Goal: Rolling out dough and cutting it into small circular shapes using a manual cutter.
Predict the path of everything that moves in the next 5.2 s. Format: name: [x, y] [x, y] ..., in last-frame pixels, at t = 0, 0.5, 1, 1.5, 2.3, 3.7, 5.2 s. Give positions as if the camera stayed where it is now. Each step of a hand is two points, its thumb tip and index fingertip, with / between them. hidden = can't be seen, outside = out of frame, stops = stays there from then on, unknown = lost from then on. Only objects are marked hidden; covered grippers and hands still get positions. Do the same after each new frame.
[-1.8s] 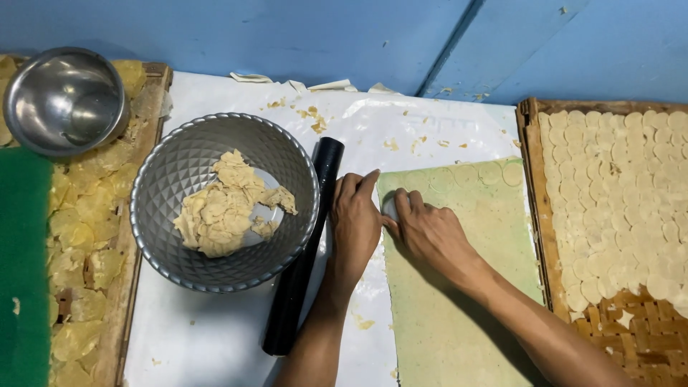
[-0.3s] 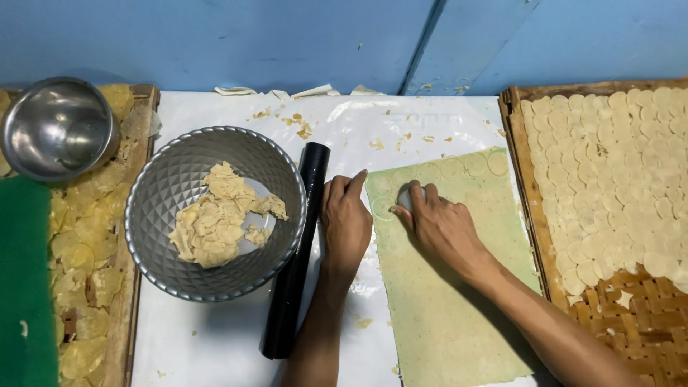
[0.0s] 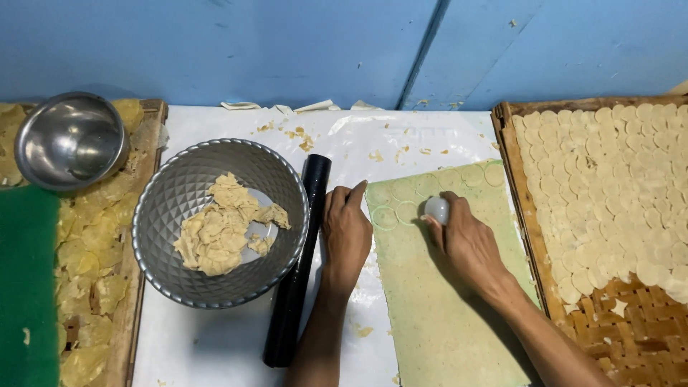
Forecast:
small translucent round cutter: [435, 210] [429, 207] [428, 205] [458, 207] [450, 202] [474, 194] [507, 193]
right hand: [426, 219]/[440, 199] [420, 216]/[435, 196] [422, 213]/[433, 196] [445, 221]/[461, 199] [440, 208]/[453, 195] [464, 200]/[478, 190] [492, 203]/[515, 193]

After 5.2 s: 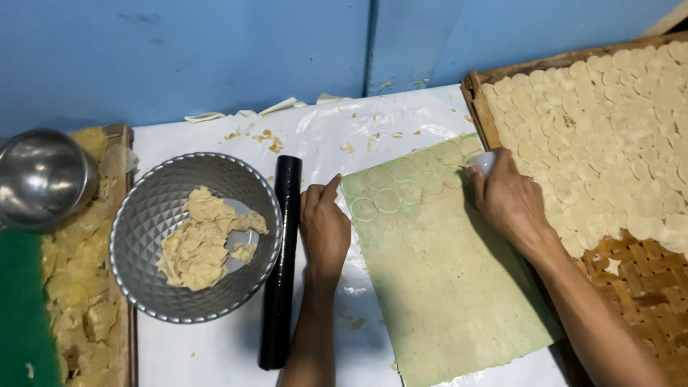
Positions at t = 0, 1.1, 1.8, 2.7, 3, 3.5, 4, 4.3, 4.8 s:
small translucent round cutter: [483, 163] [364, 227] [391, 225] [418, 222] [412, 215] [411, 213] [438, 210] [434, 203] [433, 204]
right hand: [468, 175]/[491, 162] [361, 240]/[370, 218] [387, 232]/[399, 209] [414, 235]/[423, 208] [404, 225]/[423, 204] [405, 220]/[418, 199] [430, 220]/[442, 199] [423, 210]/[442, 199] [425, 210]/[442, 195]

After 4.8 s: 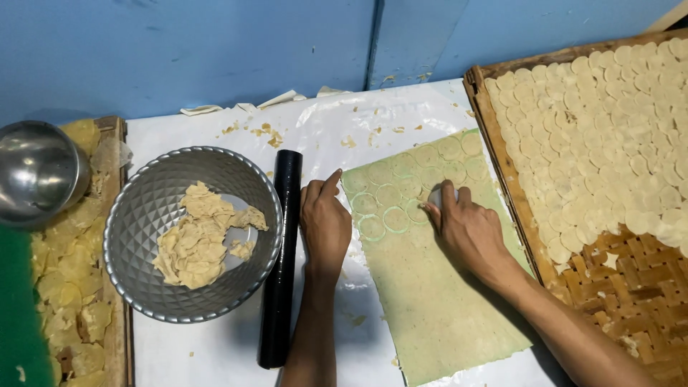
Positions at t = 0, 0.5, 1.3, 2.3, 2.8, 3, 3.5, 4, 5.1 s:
small translucent round cutter: [437, 198] [461, 197] [463, 190] [486, 189] [497, 178] [484, 152] [481, 142] [394, 225] [366, 228]
green mat with rolled dough sheet: [439, 255] [439, 255] [439, 255] [439, 255] [439, 255] [439, 255] [437, 239] [433, 224] [434, 229]
left hand: [328, 199]/[341, 175] [329, 198]/[341, 174] [330, 199]/[342, 175] [331, 197]/[344, 175] [333, 199]/[338, 171] [340, 202]/[343, 187] [343, 204]/[343, 183] [335, 199]/[336, 174] [335, 199]/[342, 180]
right hand: [429, 204]/[446, 188] [454, 207]/[468, 187] [458, 200]/[465, 188] [478, 198]/[502, 185] [484, 184]/[505, 179] [474, 151]/[490, 154] [484, 131]/[484, 150] [391, 238]/[400, 213] [359, 239]/[374, 215]

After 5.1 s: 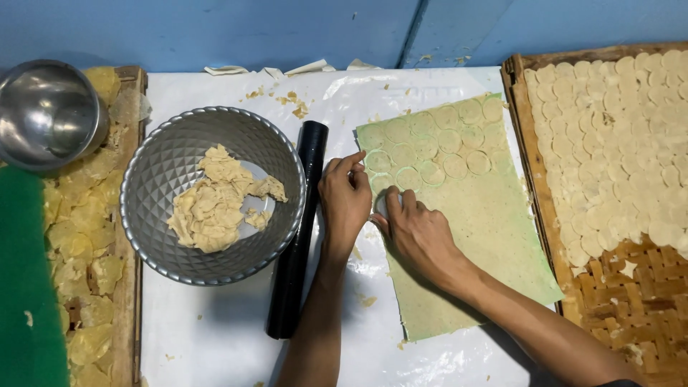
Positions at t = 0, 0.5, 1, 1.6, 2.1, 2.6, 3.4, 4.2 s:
small translucent round cutter: [385, 204] [426, 207] [406, 200] [413, 205] [436, 198] [433, 191] [461, 190] [484, 184]
left hand: [357, 172]/[365, 154] [361, 171]/[359, 149] [354, 173]/[347, 149] [352, 177]/[356, 156] stops
right hand: [377, 215]/[394, 193] [419, 221]/[430, 194] [396, 212]/[413, 194] [403, 219]/[411, 198] [433, 208]/[443, 185] [428, 202]/[438, 182] [455, 198]/[464, 179] [475, 199]/[482, 176]

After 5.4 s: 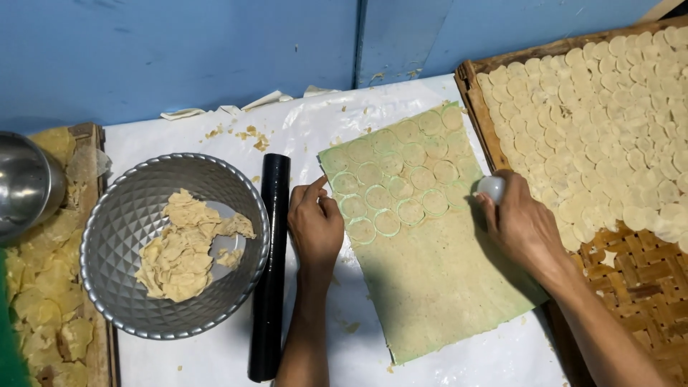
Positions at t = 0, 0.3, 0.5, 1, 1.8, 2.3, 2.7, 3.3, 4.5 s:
small translucent round cutter: [491, 189] [481, 187] [481, 186] [476, 187] [490, 352] [474, 294] [358, 232] [354, 229] [375, 216]
green mat with rolled dough sheet: [427, 227] [427, 227] [427, 227] [427, 227] [423, 231] [410, 201] stops
right hand: [487, 194]/[498, 178] [472, 196]/[492, 182] [469, 191]/[498, 184] [467, 197]/[491, 182] [489, 345]/[489, 335] [473, 300]/[482, 286] [355, 246]/[361, 215] [350, 246]/[357, 220] [368, 226]/[380, 206]

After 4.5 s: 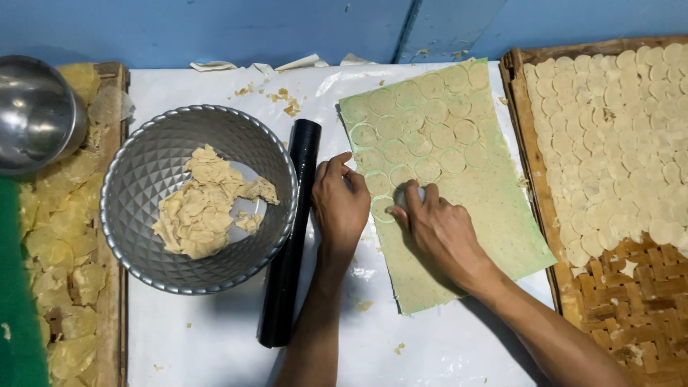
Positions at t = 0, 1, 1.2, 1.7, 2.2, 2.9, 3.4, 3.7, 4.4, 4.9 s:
small translucent round cutter: [404, 196] [435, 188] [431, 186] [430, 183] [466, 184] [456, 182] [494, 177] [480, 178] [480, 174] [516, 179]
right hand: [397, 204]/[410, 187] [428, 202]/[437, 177] [423, 191]/[437, 176] [423, 191]/[434, 174] [459, 195]/[469, 174] [448, 191]/[456, 178] [487, 191]/[496, 168] [475, 186]/[482, 165] [472, 180]/[481, 170] [510, 189]/[527, 170]

